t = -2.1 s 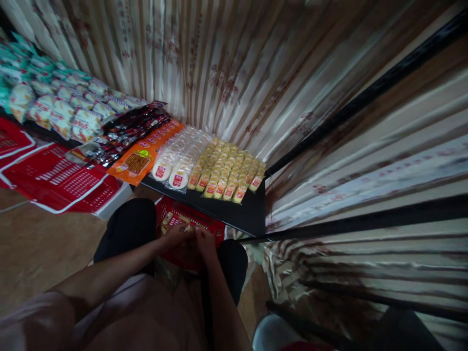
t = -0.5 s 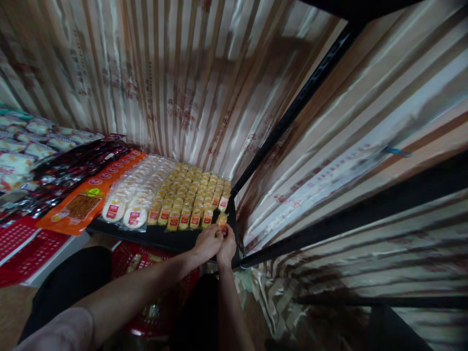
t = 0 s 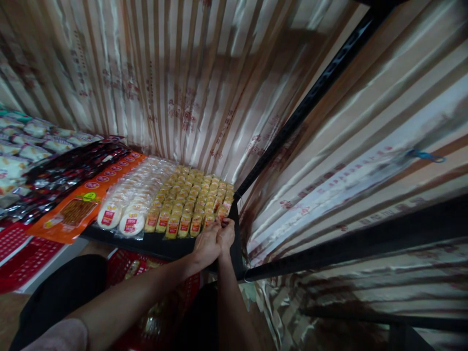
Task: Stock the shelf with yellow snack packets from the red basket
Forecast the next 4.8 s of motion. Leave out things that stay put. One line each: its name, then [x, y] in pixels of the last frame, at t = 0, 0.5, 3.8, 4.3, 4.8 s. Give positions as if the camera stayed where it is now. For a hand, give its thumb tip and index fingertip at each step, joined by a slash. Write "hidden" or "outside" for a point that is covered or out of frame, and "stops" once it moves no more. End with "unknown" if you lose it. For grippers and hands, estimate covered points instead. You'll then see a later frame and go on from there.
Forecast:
left hand: [217, 237]/[222, 228] [206, 241]/[213, 231] unknown

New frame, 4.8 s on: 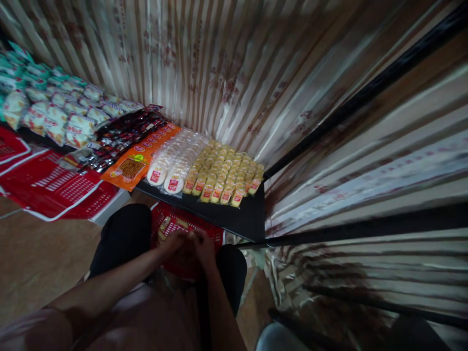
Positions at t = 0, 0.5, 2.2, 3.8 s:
yellow snack packet: [191, 235] [213, 239] [260, 195] [257, 191]
left hand: [186, 240]/[191, 242] [208, 245]/[210, 240] [258, 209]/[256, 203] [256, 210]/[257, 201]
right hand: [194, 235]/[193, 230] [221, 230]/[218, 227] [260, 199]/[260, 196] [257, 197]/[260, 194]

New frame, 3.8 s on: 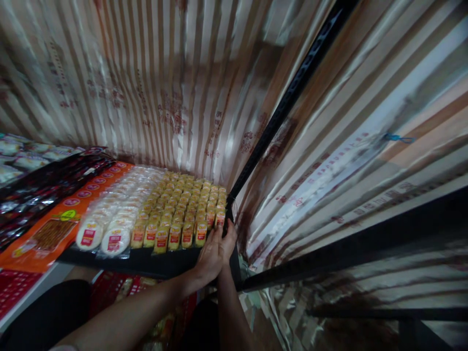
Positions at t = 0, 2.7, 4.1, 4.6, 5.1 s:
yellow snack packet: [201, 234] [210, 224] [210, 228] stops
yellow snack packet: [187, 235] [187, 235] [221, 233] [221, 227] [221, 228]
left hand: [221, 245]/[221, 232] [210, 249]/[211, 236] [217, 258]/[222, 246] unknown
right hand: [221, 227]/[225, 221] [213, 237]/[216, 224] [222, 245]/[223, 236] [222, 238]/[223, 231] [221, 237]/[225, 229]

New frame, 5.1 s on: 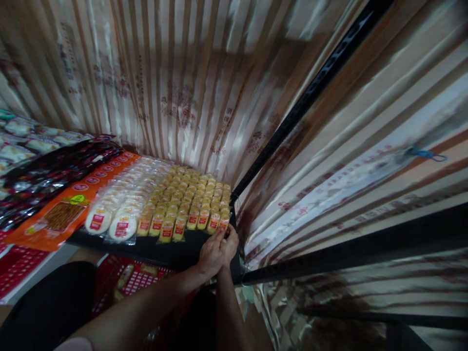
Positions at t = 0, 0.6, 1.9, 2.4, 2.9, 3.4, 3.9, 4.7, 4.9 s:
yellow snack packet: [178, 229] [178, 229] [180, 229] [190, 228] [220, 208] [241, 190] [240, 190] [236, 195] [236, 196]
left hand: [227, 240]/[236, 235] [179, 260]/[185, 240] [175, 259]/[183, 239] [181, 247]/[184, 229] [217, 212]/[218, 200] [239, 189]/[240, 185] unknown
right hand: [224, 232]/[228, 226] [188, 233]/[188, 228] [184, 234]/[185, 234] [194, 235]/[199, 229] [220, 219]/[222, 213] [243, 201]/[244, 194] [242, 200]/[242, 193] [233, 201]/[230, 200] [236, 201]/[231, 201]

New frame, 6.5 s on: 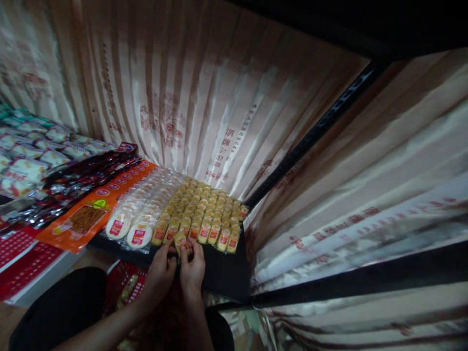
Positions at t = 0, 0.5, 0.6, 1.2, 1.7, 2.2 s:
yellow snack packet: [181, 243] [209, 233] [218, 232] [254, 211] [250, 215] [248, 215]
left hand: [172, 257]/[174, 241] [207, 238]/[205, 226] [215, 236]/[215, 223] [250, 212]/[255, 207] [246, 216]/[249, 211] [244, 216]/[246, 212]
right hand: [186, 247]/[187, 239] [214, 243]/[212, 236] [222, 241]/[221, 234] [257, 226]/[258, 216] [251, 228]/[251, 220] [249, 225]/[243, 224]

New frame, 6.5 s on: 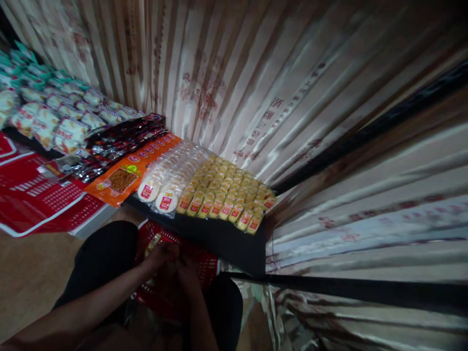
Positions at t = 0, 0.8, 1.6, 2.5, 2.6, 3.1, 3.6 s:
yellow snack packet: hidden [240, 240] [280, 206] [275, 202] stops
left hand: [178, 253]/[176, 250] [242, 234]/[241, 229] [279, 203]/[284, 200] [273, 203]/[275, 199] [272, 201]/[276, 195] [270, 197]/[272, 196] [274, 201]/[276, 198]
right hand: [176, 260]/[171, 258] [244, 245]/[240, 232] [279, 219]/[281, 212] [283, 208]/[278, 206] [282, 208]/[278, 205] [284, 201]/[275, 200] [285, 205]/[279, 202]

